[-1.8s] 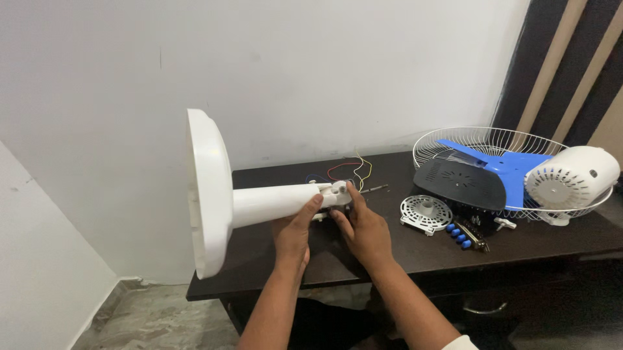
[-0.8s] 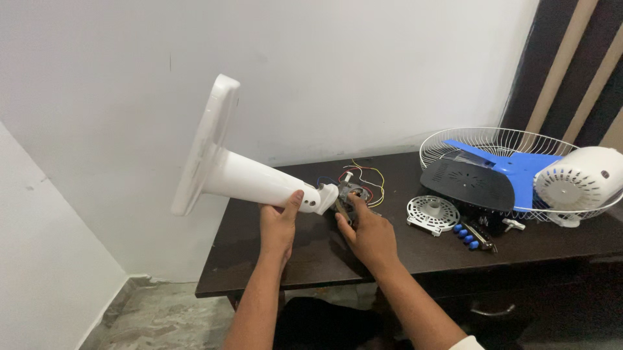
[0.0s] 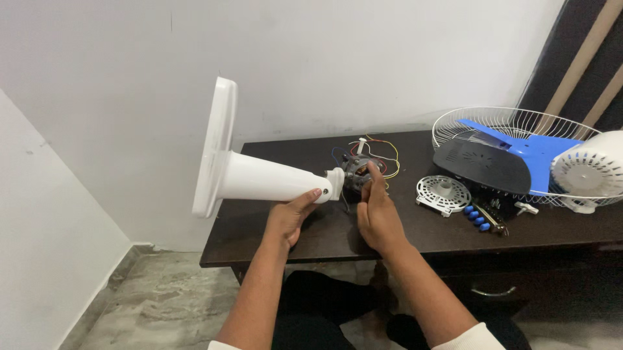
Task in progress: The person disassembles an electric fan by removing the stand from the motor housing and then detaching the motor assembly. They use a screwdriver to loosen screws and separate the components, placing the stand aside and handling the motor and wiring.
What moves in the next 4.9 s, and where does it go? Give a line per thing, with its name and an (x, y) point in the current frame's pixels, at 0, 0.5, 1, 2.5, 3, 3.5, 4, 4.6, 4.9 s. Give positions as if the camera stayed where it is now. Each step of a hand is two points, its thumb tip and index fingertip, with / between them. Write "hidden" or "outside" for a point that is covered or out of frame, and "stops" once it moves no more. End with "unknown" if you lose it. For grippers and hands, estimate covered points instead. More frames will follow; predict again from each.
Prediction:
white plastic fan stand: (241, 175) (245, 176) (247, 176) (255, 178) (258, 179) (260, 178) (276, 174) stops
small blue screwdriver: (345, 203) (338, 197) (331, 191) (342, 206) stops
left hand: (318, 192)/(312, 182) (319, 195)/(313, 186) (317, 194)/(315, 187) (325, 202)/(316, 187) (328, 203)/(317, 190) (328, 203)/(320, 189) (332, 209)/(325, 196) stops
right hand: (364, 205)/(374, 163) (353, 199)/(366, 160) (339, 204)/(341, 202) (352, 207)/(346, 216) (351, 209)/(345, 218) (349, 211)/(348, 213) (345, 214)/(347, 206) (354, 207)/(357, 217) (352, 210)/(352, 211)

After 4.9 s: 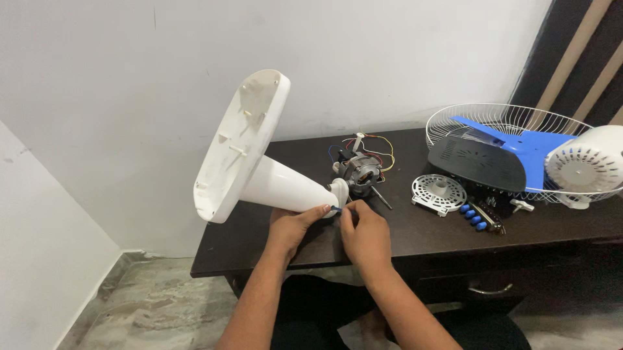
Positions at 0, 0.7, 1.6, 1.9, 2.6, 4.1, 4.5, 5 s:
white plastic fan stand: (261, 178) (255, 175) (255, 164) (246, 167) (243, 168) (250, 160) (252, 159) (256, 160)
left hand: (327, 209)/(318, 198) (325, 207)/(315, 195) (323, 205)/(316, 197) (317, 198)/(315, 194) (312, 190)/(313, 190) stops
right hand: (346, 211)/(346, 212) (351, 211)/(344, 208) (334, 221)/(335, 212) (349, 211)/(346, 207) (333, 218)/(342, 210) (321, 229)/(321, 219) (323, 228)/(316, 216) (322, 229)/(314, 218)

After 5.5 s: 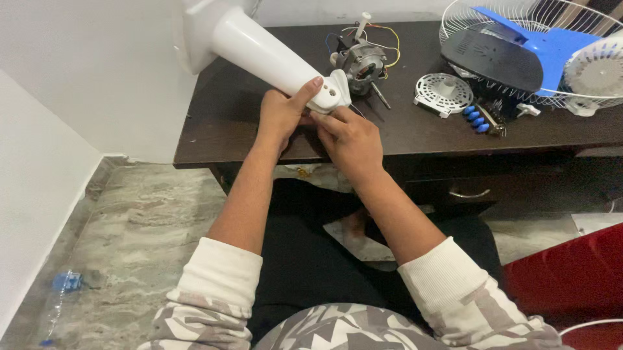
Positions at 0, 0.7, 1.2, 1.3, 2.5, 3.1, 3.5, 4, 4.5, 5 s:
white plastic fan stand: (238, 36) (244, 45) (246, 42) (248, 47) (248, 45) (248, 43) (242, 44) (246, 51) (241, 41) (244, 39)
switch unit with blue buttons: (484, 118) (484, 118) (484, 118) (484, 118) (521, 108) (454, 115) (425, 115) (396, 130) (395, 115) (395, 115)
left hand: (317, 83)/(316, 88) (319, 88)/(317, 94) (322, 96)/(318, 94) (324, 98)/(319, 95) (325, 97)/(316, 99) (326, 99)/(321, 100) (323, 99)/(319, 102) (322, 101)/(317, 105) (322, 98)/(316, 99) (317, 97)/(313, 95)
right hand: (318, 127)/(312, 115) (313, 130)/(311, 120) (341, 145)/(343, 132) (413, 136)/(417, 125) (514, 108)/(523, 114) (449, 123)/(463, 115) (424, 125)/(436, 112) (393, 151)/(400, 127) (448, 126)/(454, 111) (413, 124)/(416, 116)

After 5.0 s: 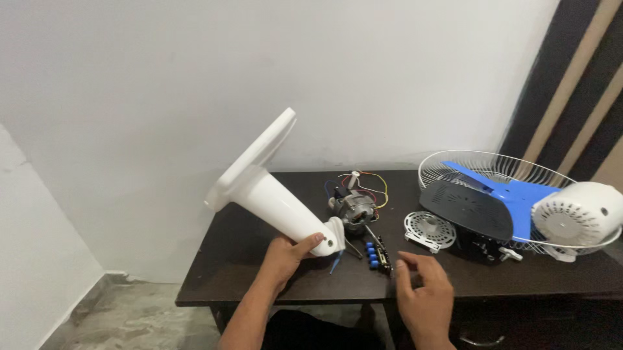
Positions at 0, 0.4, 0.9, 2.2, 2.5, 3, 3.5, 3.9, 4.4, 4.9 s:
white plastic fan stand: (263, 190) (258, 199) (251, 206) (260, 209) (260, 209) (262, 203) (268, 206) (275, 210) stops
left hand: (318, 236)/(314, 232) (319, 239)/(315, 229) (317, 237)/(306, 210) (327, 242)/(323, 226) (327, 239)/(323, 226) (327, 241)/(323, 228) (327, 242)/(323, 227) stops
right hand: (401, 264)/(403, 256) (325, 250)/(332, 234) (326, 247)/(332, 230) (327, 246)/(338, 233) (326, 250)/(337, 235) (327, 245)/(338, 236) (326, 245)/(337, 238) (329, 250)/(337, 245) (374, 242)/(374, 232) (428, 258)/(424, 258)

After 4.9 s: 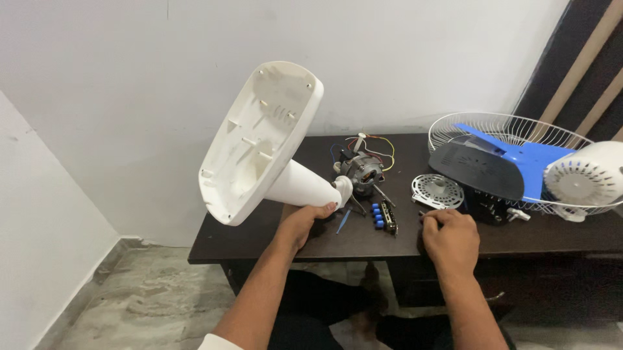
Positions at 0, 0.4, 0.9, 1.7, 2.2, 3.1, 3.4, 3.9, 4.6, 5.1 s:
white plastic fan stand: (278, 170) (268, 172) (247, 175) (254, 134) (275, 128) (278, 132) (281, 128) (290, 129) stops
fan motor with wires and white bracket: (363, 170) (363, 170) (360, 176) (354, 172) (354, 174) (354, 173) (354, 173) (349, 177) (348, 174) (344, 170)
switch unit with blue buttons: (384, 216) hidden hidden hidden hidden hidden hidden hidden (379, 210) (407, 210)
left hand: (332, 208)/(324, 189) (328, 208)/(324, 193) (320, 203)/(314, 192) (285, 177)/(266, 174) (285, 171)/(273, 164) (277, 168)/(270, 169) (281, 165)/(266, 152) (368, 197)/(325, 162) (345, 192)/(337, 178) (340, 188)/(328, 170)
right hand: (431, 218)/(427, 218) (369, 221)/(362, 217) (354, 216)/(351, 189) (354, 211)/(354, 203) (353, 214)/(353, 204) (354, 216)/(353, 206) (355, 215)/(355, 204) (374, 205)/(377, 186) (371, 215)/(373, 198) (374, 215)/(373, 209)

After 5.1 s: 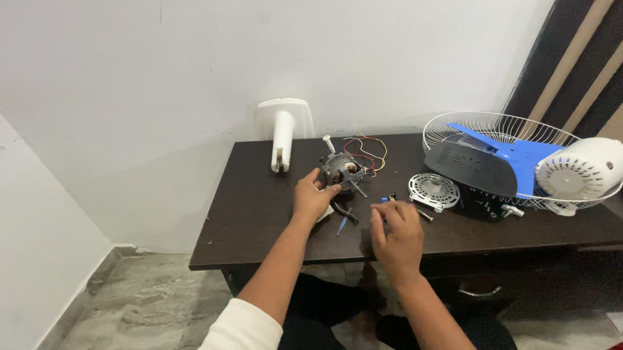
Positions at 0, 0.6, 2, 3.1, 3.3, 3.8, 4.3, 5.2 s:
fan motor with wires and white bracket: (342, 170) (337, 169) (355, 168) (342, 187) (344, 195) (343, 216) (336, 208) (334, 198)
small blue screwdriver: (342, 225) (345, 237) (375, 164) (359, 174) (359, 180) (360, 193) (355, 186) (363, 198)
left hand: (339, 188)/(326, 171) (334, 185)/(326, 168) (348, 190)/(335, 162) (339, 211)/(318, 188) (345, 219)/(322, 198) (336, 192)/(320, 185) (342, 202)/(323, 175) (338, 194)/(320, 170)
right hand: (373, 214)/(372, 208) (343, 260)/(349, 244) (380, 173)/(381, 177) (369, 183)/(366, 185) (370, 190)/(366, 192) (370, 204)/(365, 207) (373, 192)/(361, 188) (375, 206)/(365, 212)

